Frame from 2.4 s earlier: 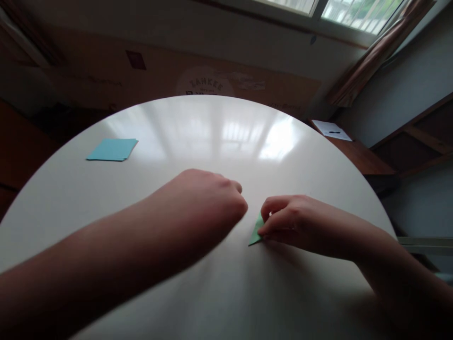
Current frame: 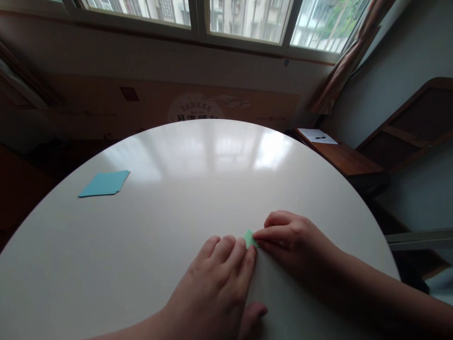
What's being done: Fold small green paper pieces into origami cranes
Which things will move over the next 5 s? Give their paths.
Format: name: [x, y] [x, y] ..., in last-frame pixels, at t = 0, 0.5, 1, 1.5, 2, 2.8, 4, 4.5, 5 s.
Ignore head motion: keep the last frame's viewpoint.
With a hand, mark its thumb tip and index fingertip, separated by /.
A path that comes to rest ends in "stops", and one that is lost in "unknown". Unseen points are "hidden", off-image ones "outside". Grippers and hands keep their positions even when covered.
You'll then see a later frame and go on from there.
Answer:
small green folded paper: [250, 239] [252, 239] [254, 241] [254, 242] [254, 241] [251, 244] [234, 210] [242, 223] [238, 216]
left hand: [265, 304]/[257, 252] [248, 263]/[256, 252] [237, 251]/[256, 254] [236, 251]/[255, 253] [233, 249]/[257, 252] [239, 243]/[245, 241] [236, 204]/[233, 215] [246, 219]/[241, 226] [240, 208]/[239, 213]
right hand: [261, 243]/[256, 247] [263, 240]/[254, 243] [263, 242]/[255, 244] [261, 241]/[254, 243] [264, 241]/[256, 246] [264, 244]/[256, 235] [258, 202]/[256, 197] [244, 217]/[248, 218] [249, 217]/[256, 220]

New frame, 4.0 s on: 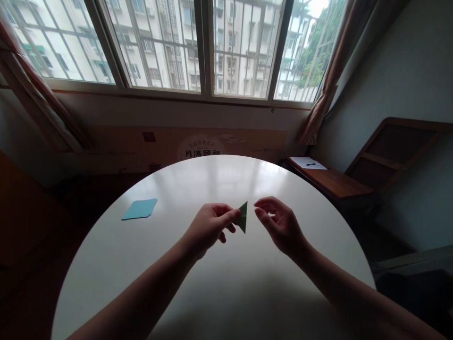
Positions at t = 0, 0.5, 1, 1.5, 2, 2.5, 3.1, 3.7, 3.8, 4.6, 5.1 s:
small green folded paper: [242, 217] [247, 228] [245, 223] [243, 223] [245, 221] [246, 224] [246, 227] [247, 226] [246, 227] [248, 227] [250, 229]
left hand: [244, 212]/[241, 222] [250, 223]/[247, 231] [246, 216]/[245, 222] [243, 215]/[245, 223] [245, 219]/[245, 222] [247, 220]/[248, 223] [248, 220]/[249, 226] [251, 218]/[250, 223] [250, 219]/[250, 224] [251, 219]/[252, 225] [253, 222]/[253, 226]
right hand: [257, 211]/[255, 209] [249, 223]/[251, 225] [251, 222]/[257, 225] [250, 221]/[252, 226] [252, 221]/[249, 218] [253, 225]/[251, 220] [253, 230]/[250, 223] [254, 228]/[249, 224] [255, 229]/[249, 225] [253, 222]/[253, 225] [250, 226]/[256, 228]

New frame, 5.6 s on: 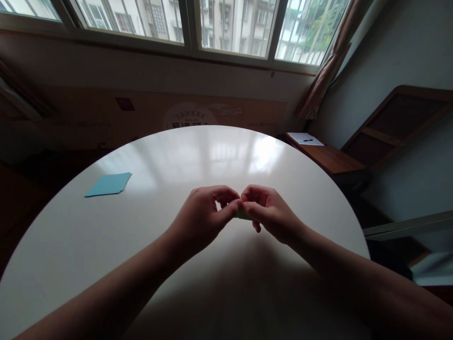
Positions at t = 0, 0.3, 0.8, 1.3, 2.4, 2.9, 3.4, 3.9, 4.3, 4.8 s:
small green folded paper: [242, 212] [243, 217] [238, 213] [234, 198] [237, 199] [238, 201] stops
left hand: [239, 204]/[242, 208] [244, 207]/[245, 213] [240, 202]/[238, 208] [234, 189]/[233, 193] [234, 203]/[237, 209] [240, 199]/[241, 210] [240, 201]/[242, 211] [242, 200]/[245, 211] [241, 199]/[242, 208] [241, 201]/[242, 208]
right hand: [239, 207]/[244, 209] [241, 211]/[245, 213] [252, 220]/[253, 222] [244, 208]/[244, 192] [250, 196]/[245, 184] [247, 204]/[243, 195] [249, 207]/[240, 198] [248, 208]/[239, 202] [246, 202]/[242, 200] [241, 210]/[241, 207]

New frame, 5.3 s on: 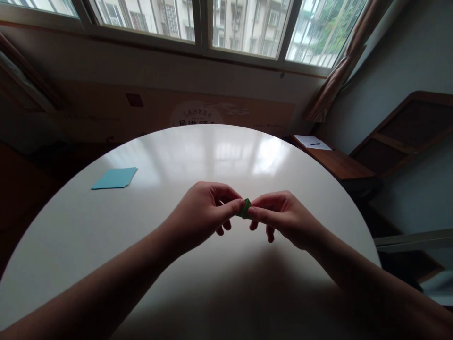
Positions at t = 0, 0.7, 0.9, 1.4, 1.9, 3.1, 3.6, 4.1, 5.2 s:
small green folded paper: [244, 209] [245, 210] [245, 210] [246, 213] [244, 217] [243, 218] [249, 223] [244, 216] [245, 218]
left hand: [248, 205]/[246, 212] [250, 208]/[248, 214] [249, 209]/[248, 215] [251, 210]/[249, 216] [250, 209]/[249, 218] [246, 208]/[247, 217] [247, 211]/[246, 221] [248, 205]/[245, 215] [247, 208]/[244, 213]
right hand: [247, 215]/[243, 217] [245, 218]/[248, 221] [245, 219]/[248, 222] [245, 221]/[249, 224] [243, 223]/[245, 225] [243, 214]/[245, 217] [246, 214]/[248, 217] [257, 220]/[258, 227] [246, 212]/[248, 213]

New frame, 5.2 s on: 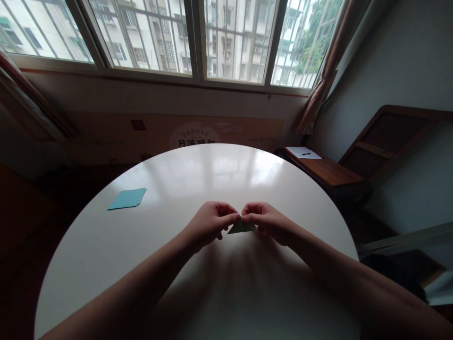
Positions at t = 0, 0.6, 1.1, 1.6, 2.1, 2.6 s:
small green folded paper: [241, 226] [236, 218] [237, 218] [236, 217] [236, 216] [241, 224]

